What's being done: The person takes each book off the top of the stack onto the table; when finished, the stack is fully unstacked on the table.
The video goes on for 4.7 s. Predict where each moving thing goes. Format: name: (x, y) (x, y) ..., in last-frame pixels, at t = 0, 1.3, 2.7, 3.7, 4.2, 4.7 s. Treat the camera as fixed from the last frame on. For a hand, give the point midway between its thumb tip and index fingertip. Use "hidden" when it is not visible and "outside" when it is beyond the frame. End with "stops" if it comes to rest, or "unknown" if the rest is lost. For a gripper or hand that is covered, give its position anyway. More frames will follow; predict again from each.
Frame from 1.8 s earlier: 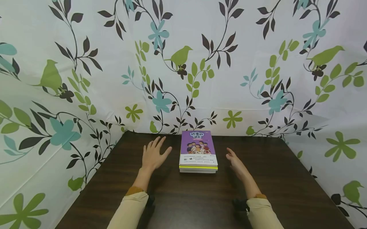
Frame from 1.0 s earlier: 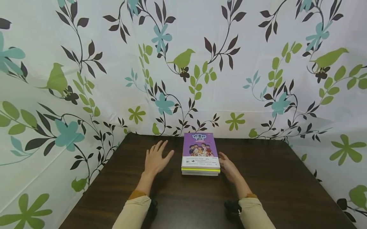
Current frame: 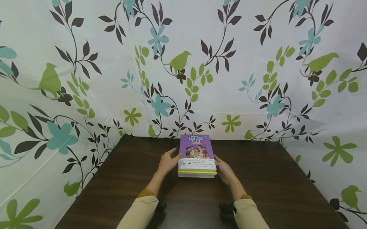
purple book with cartoon children: (196, 152) (196, 152) (190, 153) (185, 151) (179, 150) (174, 150)
left hand: (177, 152) (179, 159) (174, 159) (168, 157) (162, 157) (157, 158)

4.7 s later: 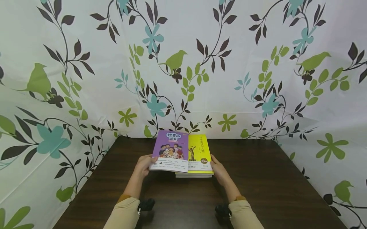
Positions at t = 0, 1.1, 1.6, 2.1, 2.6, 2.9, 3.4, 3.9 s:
purple book with cartoon children: (170, 150) (161, 150) (157, 151) (151, 150) (147, 151) (145, 151) (140, 151) (135, 150)
left hand: (153, 159) (143, 159) (138, 160) (132, 160) (128, 160) (126, 161) (121, 160) (115, 159)

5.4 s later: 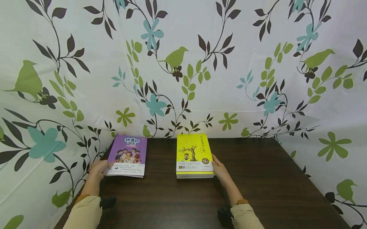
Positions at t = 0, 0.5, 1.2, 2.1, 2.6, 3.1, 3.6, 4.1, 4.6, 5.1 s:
left hand: (104, 166) (105, 166) (105, 156) (123, 152) (134, 154) (146, 154) (152, 154) (158, 156) (163, 157) (170, 160)

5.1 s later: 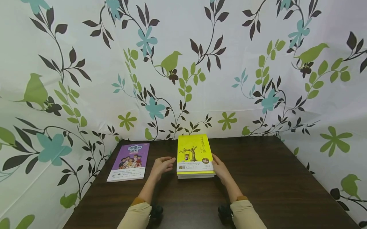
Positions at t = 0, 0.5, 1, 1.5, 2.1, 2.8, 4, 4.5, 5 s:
yellow book with tree drawing: (194, 153) (194, 153) (195, 153) (194, 152) (191, 152) (185, 152) (170, 153) (164, 153) (160, 154)
left hand: (170, 160) (176, 161) (179, 164) (178, 164) (173, 165) (169, 167) (151, 167) (144, 168) (140, 169)

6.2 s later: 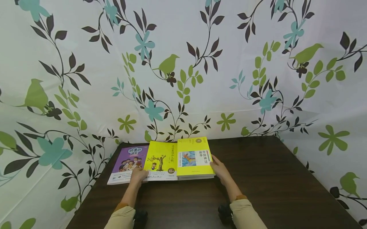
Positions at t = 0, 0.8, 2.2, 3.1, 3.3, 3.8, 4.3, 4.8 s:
left hand: (142, 175) (144, 176) (154, 164) (169, 169) (170, 169) (174, 168) stops

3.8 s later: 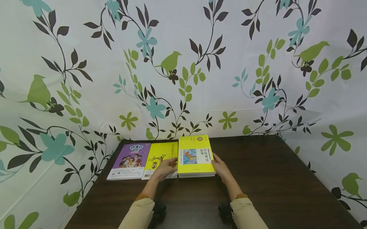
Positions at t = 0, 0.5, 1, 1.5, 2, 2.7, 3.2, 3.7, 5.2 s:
yellow book with blue picture panel: (196, 154) (196, 154) (196, 154) (199, 152) (202, 149) (209, 149) (215, 151) (219, 151) (233, 153)
right hand: (213, 158) (213, 159) (208, 161) (215, 156) (218, 152) (225, 152) (231, 156) (236, 157) (250, 159)

